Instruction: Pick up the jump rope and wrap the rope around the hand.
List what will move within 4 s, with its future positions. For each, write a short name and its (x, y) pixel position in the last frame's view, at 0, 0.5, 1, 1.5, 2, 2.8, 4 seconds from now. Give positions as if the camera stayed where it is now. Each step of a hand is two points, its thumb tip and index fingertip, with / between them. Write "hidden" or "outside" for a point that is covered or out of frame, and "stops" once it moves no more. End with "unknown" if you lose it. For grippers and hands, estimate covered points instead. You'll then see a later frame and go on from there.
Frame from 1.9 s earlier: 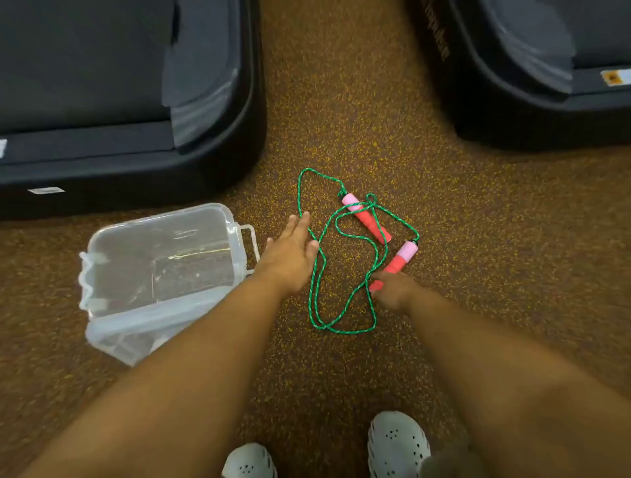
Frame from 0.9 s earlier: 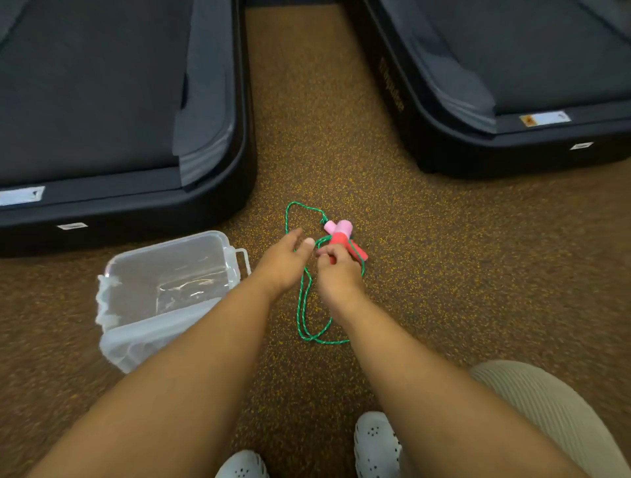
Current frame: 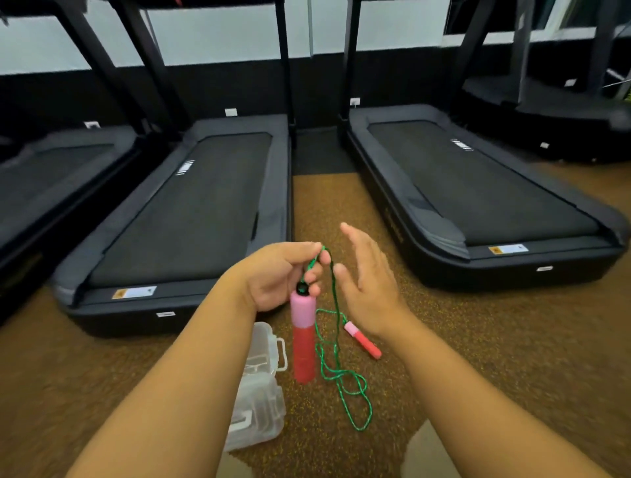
green jump rope with pink and red handles: (308, 330) (315, 319) (333, 331) (328, 340) (294, 319) (296, 327) (299, 301)
left hand: (323, 249)/(329, 263) (328, 249)/(346, 210) (331, 258)/(358, 192) (326, 222)/(345, 177) (294, 254)/(307, 171) (305, 245)/(296, 173) (266, 185)/(284, 149)
right hand: (336, 265)/(339, 228) (333, 249)/(314, 242) (339, 242)/(326, 247) (328, 257)/(316, 267) (318, 287)/(297, 264) (307, 274)/(309, 270) (312, 274)/(297, 272)

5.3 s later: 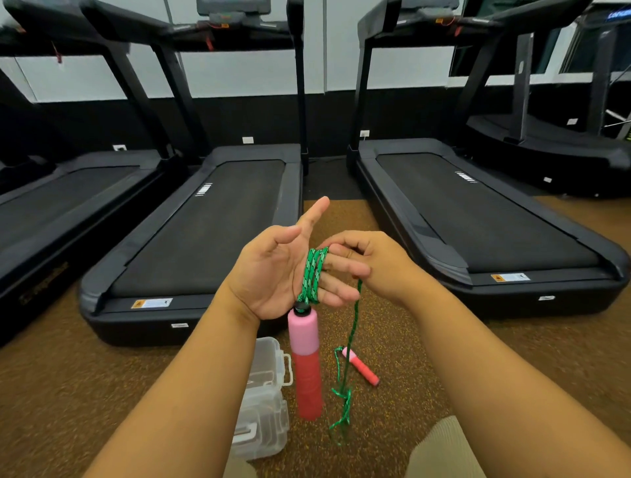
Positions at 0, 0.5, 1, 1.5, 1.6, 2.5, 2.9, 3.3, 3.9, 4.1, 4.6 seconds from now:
green jump rope with pink and red handles: (307, 330) (310, 306) (303, 305) (304, 311) (306, 313) (297, 308) (275, 260) (236, 235) (266, 261) (289, 285) (298, 287)
left hand: (316, 233)/(342, 203) (291, 214)/(304, 185) (294, 221)/(296, 193) (294, 224)/(301, 200) (299, 222)/(306, 201) (314, 233)/(307, 179) (270, 177)/(271, 140) (214, 152)/(216, 123) (265, 183)/(274, 156) (295, 210)/(308, 186) (302, 215)/(301, 174)
right hand: (332, 248)/(318, 251) (323, 286)/(314, 289) (316, 292)/(326, 296) (319, 250)/(319, 250) (323, 234)/(322, 236) (327, 237)/(309, 239) (326, 294)/(322, 305) (379, 331)/(377, 335) (343, 297)/(340, 280) (315, 254)/(310, 229) (309, 265)/(298, 240)

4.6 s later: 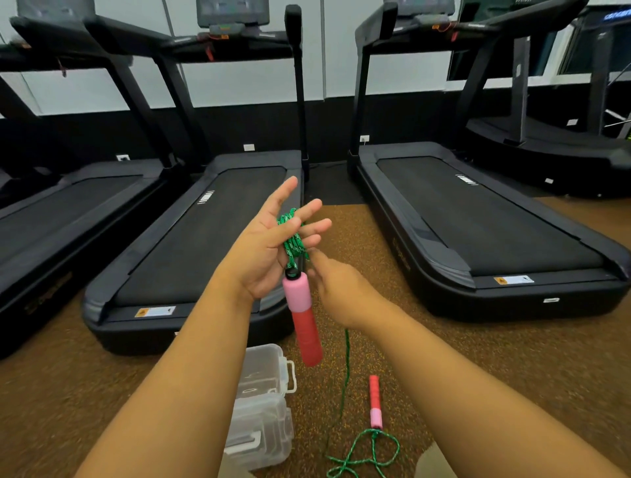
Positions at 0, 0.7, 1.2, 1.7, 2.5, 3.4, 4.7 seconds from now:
green jump rope with pink and red handles: (299, 294) (305, 316) (312, 313) (300, 290) (307, 317) (307, 289) (310, 296)
left hand: (302, 222)/(300, 183) (286, 215)/(315, 204) (292, 210)/(324, 194) (269, 200)/(289, 179) (299, 229)/(332, 220) (282, 212)/(305, 193) (289, 213)/(325, 197)
right hand: (310, 272)/(299, 247) (306, 267)/(315, 260) (335, 235)/(323, 239) (318, 284)/(305, 260) (323, 253)/(319, 254) (316, 286)/(311, 282) (333, 235)/(317, 235)

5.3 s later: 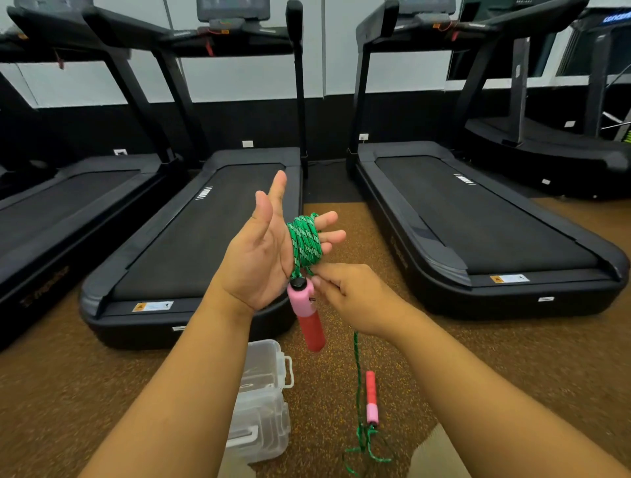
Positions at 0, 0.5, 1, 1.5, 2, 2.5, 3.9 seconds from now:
green jump rope with pink and red handles: (304, 261) (300, 266) (308, 277) (308, 260) (299, 252) (297, 261) (302, 236)
left hand: (262, 194)/(285, 173) (270, 200)/(288, 179) (297, 212)/(319, 194) (271, 187)/(313, 169) (258, 187)/(278, 166) (277, 197)/(297, 180) (293, 195)/(298, 157)
right hand: (311, 280)/(308, 288) (301, 287)/(315, 294) (312, 231)/(317, 232) (331, 233)/(315, 235) (304, 273)/(311, 281) (300, 271)/(313, 275) (312, 256)/(298, 256)

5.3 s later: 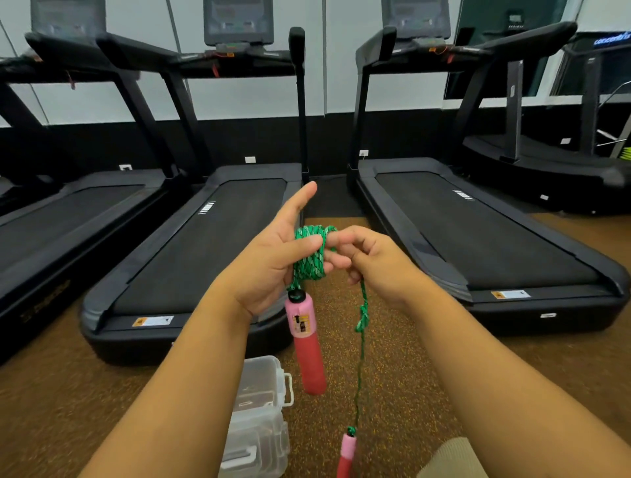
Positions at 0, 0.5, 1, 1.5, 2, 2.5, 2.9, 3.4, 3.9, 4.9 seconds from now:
green jump rope with pink and red handles: (309, 266) (284, 218) (281, 218) (290, 221) (294, 222) (295, 251) (306, 269) (311, 271) (302, 240) (307, 249)
left hand: (323, 242)/(318, 182) (291, 188)/(280, 137) (285, 185)/(269, 133) (296, 192)/(288, 140) (287, 181)/(279, 142) (307, 236)/(294, 170) (303, 222)/(312, 194) (333, 247)/(322, 182) (315, 219)/(287, 149) (320, 209)/(304, 162)
right hand: (335, 244)/(323, 246) (333, 287)/(323, 294) (353, 305)/(336, 311) (357, 296)/(337, 313) (318, 267)/(315, 260) (304, 273)/(313, 271) (307, 251)/(315, 240) (332, 215)/(318, 217) (321, 258)/(305, 249) (309, 235)/(312, 233)

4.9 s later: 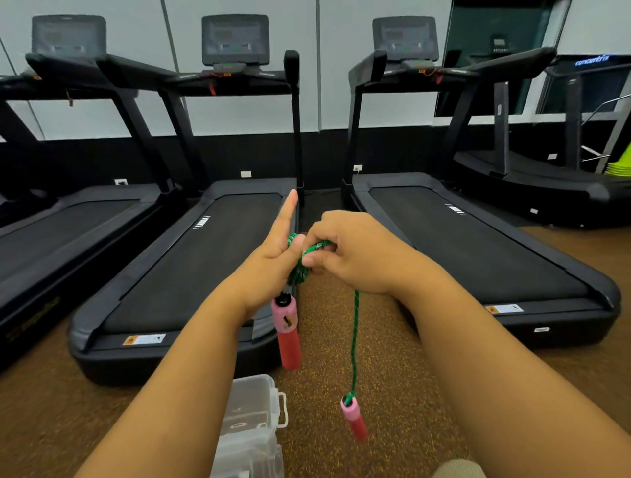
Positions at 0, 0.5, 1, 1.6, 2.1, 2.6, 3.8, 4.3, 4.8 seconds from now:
green jump rope with pink and red handles: (300, 270) (300, 268) (296, 261) (278, 249) (290, 274) (296, 287) (299, 258) (280, 248) (296, 276)
left hand: (312, 232)/(297, 186) (310, 231)/(295, 180) (304, 231)/(284, 176) (290, 231)/(253, 177) (289, 233)/(276, 196) (296, 240)/(296, 208) (313, 250)/(278, 179) (291, 239)/(260, 177) (289, 234)/(284, 203)
right hand: (301, 257)/(304, 254) (317, 219)/(304, 224) (313, 253)/(299, 256) (291, 305)/(290, 307) (288, 282)/(302, 291) (298, 264)/(299, 261) (311, 265)/(296, 262) (301, 291)/(289, 281) (296, 281)/(305, 282)

